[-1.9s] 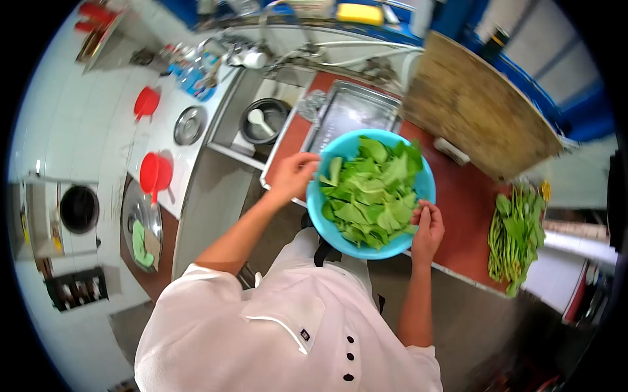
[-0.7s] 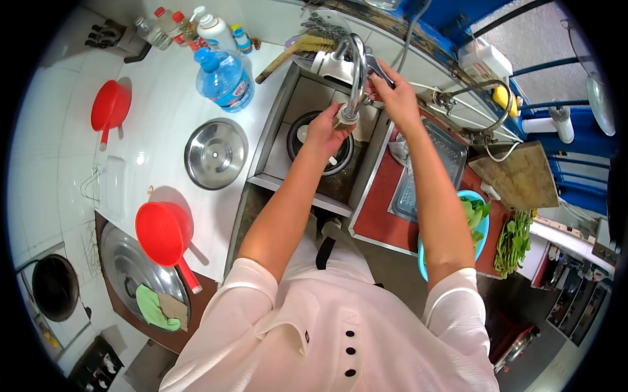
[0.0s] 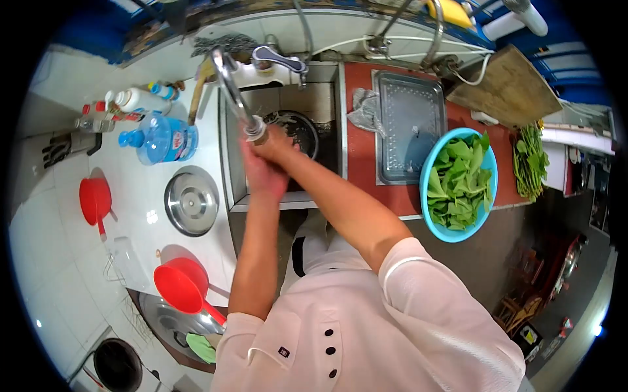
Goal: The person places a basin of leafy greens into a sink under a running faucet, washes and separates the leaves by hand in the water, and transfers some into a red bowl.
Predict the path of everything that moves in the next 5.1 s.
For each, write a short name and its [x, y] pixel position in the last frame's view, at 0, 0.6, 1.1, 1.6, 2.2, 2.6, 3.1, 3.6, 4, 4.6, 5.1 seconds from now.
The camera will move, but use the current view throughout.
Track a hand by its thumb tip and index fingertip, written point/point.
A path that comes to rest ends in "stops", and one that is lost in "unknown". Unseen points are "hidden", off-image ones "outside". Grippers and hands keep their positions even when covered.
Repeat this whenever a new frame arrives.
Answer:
blue basin of leafy greens: [458, 184] [458, 184] [458, 184] [453, 182] [353, 168] [278, 153] [280, 141] [280, 144] stops
left hand: [243, 137]/[270, 127] [260, 136]/[290, 119] [261, 137]/[282, 123] [251, 128]/[266, 123] [251, 193]/[256, 192] [240, 203]/[241, 197] [249, 183]/[248, 178] [252, 190]/[251, 187] [243, 194]/[222, 174] [293, 137]/[278, 113] [247, 165]/[236, 148]
right hand: [241, 142]/[249, 136] [254, 136]/[253, 133] [328, 148]/[329, 130] [467, 223]/[463, 221] [402, 213]/[397, 204] [320, 183]/[320, 180] [320, 166]/[320, 165] [326, 174]/[327, 169] [337, 179]/[348, 166] [288, 198]/[290, 169] [293, 194]/[291, 177]

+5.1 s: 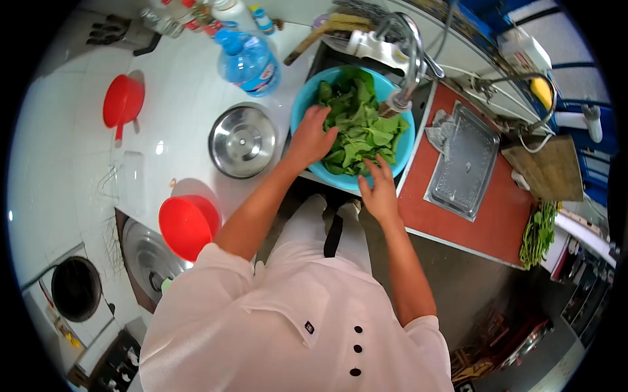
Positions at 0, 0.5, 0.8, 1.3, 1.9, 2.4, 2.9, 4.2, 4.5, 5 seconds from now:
round steel lid: [243, 141] [236, 135] [212, 113] stops
curved chrome faucet spout: [415, 59] [415, 59] [415, 59] [415, 59] [405, 60] [428, 87] [405, 68] stops
left hand: [335, 130]/[329, 109] [247, 158]/[262, 156] [221, 128]/[238, 129] [346, 161]/[343, 142] [395, 120]/[397, 101] [437, 104]/[458, 62] [340, 140]/[336, 120] [356, 113]/[361, 111] [360, 109]/[362, 108] [358, 112]/[355, 108]
right hand: [363, 177]/[368, 160] [364, 151]/[370, 134] [373, 168]/[381, 151] [384, 177]/[396, 160] [398, 193]/[401, 183] [413, 203]/[411, 193] [390, 130]/[401, 115] [368, 124]/[368, 113] [377, 112]/[373, 109] [378, 115]/[373, 109]

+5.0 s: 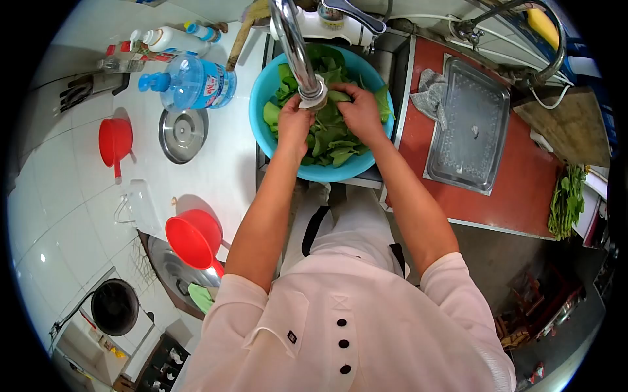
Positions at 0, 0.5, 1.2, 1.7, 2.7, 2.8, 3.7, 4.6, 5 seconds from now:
broad green leaf: [329, 108] [328, 116] [324, 117] [317, 115] [314, 119] [317, 122] [321, 111] [328, 115] [319, 128]
left hand: [313, 98]/[313, 93] [319, 105]/[319, 97] [327, 110]/[329, 110] [315, 120]/[320, 118] [297, 116]/[306, 109] [301, 117]/[312, 109] [319, 111]/[324, 105] [320, 118]/[325, 112] [308, 129]/[315, 124]
right hand: [336, 96]/[332, 89] [338, 126]/[339, 111] [329, 107]/[335, 108] [326, 94]/[325, 96] [331, 153]/[322, 135] [344, 163]/[332, 146] [338, 98]/[335, 94] [356, 90]/[348, 93] [367, 92]/[358, 92]

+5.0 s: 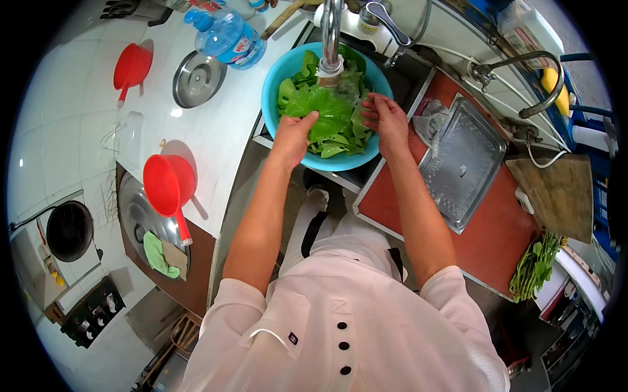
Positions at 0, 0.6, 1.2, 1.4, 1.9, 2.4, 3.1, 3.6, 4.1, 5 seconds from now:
broad green leaf: [323, 112] [144, 178] [168, 183] [175, 168] [185, 152] stops
broad green leaf: hidden hidden [348, 97] [343, 95] [327, 103] [333, 107] [328, 107] [328, 115] [338, 107] [330, 104]
left hand: [313, 109]/[320, 108] [139, 179]/[140, 170] [185, 188]/[180, 188] [190, 175]/[186, 178] [309, 102]/[316, 108] [315, 81]/[325, 90] [315, 93]/[317, 102] [326, 90]/[332, 87] [336, 109]/[339, 104] [316, 82]/[323, 85]
right hand: [376, 97]/[368, 96] [365, 125]/[361, 109] [372, 101]/[370, 85] [359, 94]/[356, 82] [346, 93]/[334, 87] [338, 81]/[329, 88] [335, 90]/[331, 93] [326, 111]/[325, 92] [346, 106]/[350, 104] [343, 101]/[341, 96]

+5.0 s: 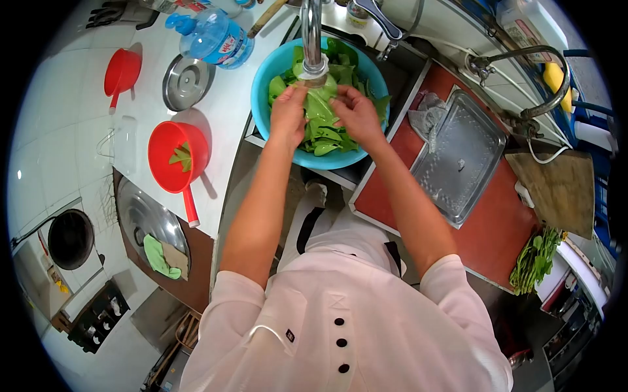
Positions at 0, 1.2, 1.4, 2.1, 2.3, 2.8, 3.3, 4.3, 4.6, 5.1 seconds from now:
broad green leaf: [320, 103] [178, 160] stops
broad green leaf: hidden [316, 92] [324, 95] [316, 98] [316, 96] [319, 96] [320, 98] [311, 98] [324, 110] [320, 120]
left hand: [305, 80]/[313, 82] [303, 95]/[313, 99] [312, 100]/[321, 101] [329, 116]/[324, 115] [330, 116]/[326, 112] [303, 101]/[303, 99] [321, 104]/[325, 107] [302, 99]/[310, 97] [318, 111]/[321, 99] [315, 117]/[320, 112]
right hand: [334, 98]/[332, 93] [331, 87]/[326, 87] [339, 89]/[335, 89] [327, 95]/[325, 97] [326, 97]/[325, 95] [345, 86]/[336, 87] [321, 95]/[323, 91] [315, 135]/[308, 123] [329, 104]/[336, 96] [330, 96]/[336, 104]

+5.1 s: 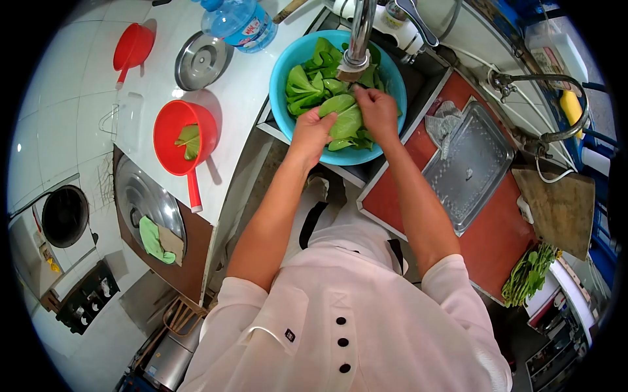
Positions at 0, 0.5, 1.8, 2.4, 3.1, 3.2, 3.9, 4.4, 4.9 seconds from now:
broad green leaf: [342, 115] [159, 148] [190, 135] stops
broad green leaf: hidden hidden [352, 103] [345, 99] [339, 99] [336, 99] [342, 92] [349, 105] [354, 96]
left hand: [338, 111]/[343, 107] [155, 154]/[154, 145] [345, 94]/[348, 92] [343, 110]/[346, 97] [312, 79]/[327, 81] [311, 78]/[324, 80] [323, 86]/[343, 91] [338, 85]/[347, 86] [352, 100]/[352, 91]
right hand: [353, 92]/[358, 100] [308, 94]/[310, 84] [363, 103]/[365, 96] [365, 76]/[357, 76] [348, 80]/[349, 77] [348, 81]/[352, 76] [337, 123]/[334, 102] [358, 97]/[355, 99] [373, 85]/[366, 89]

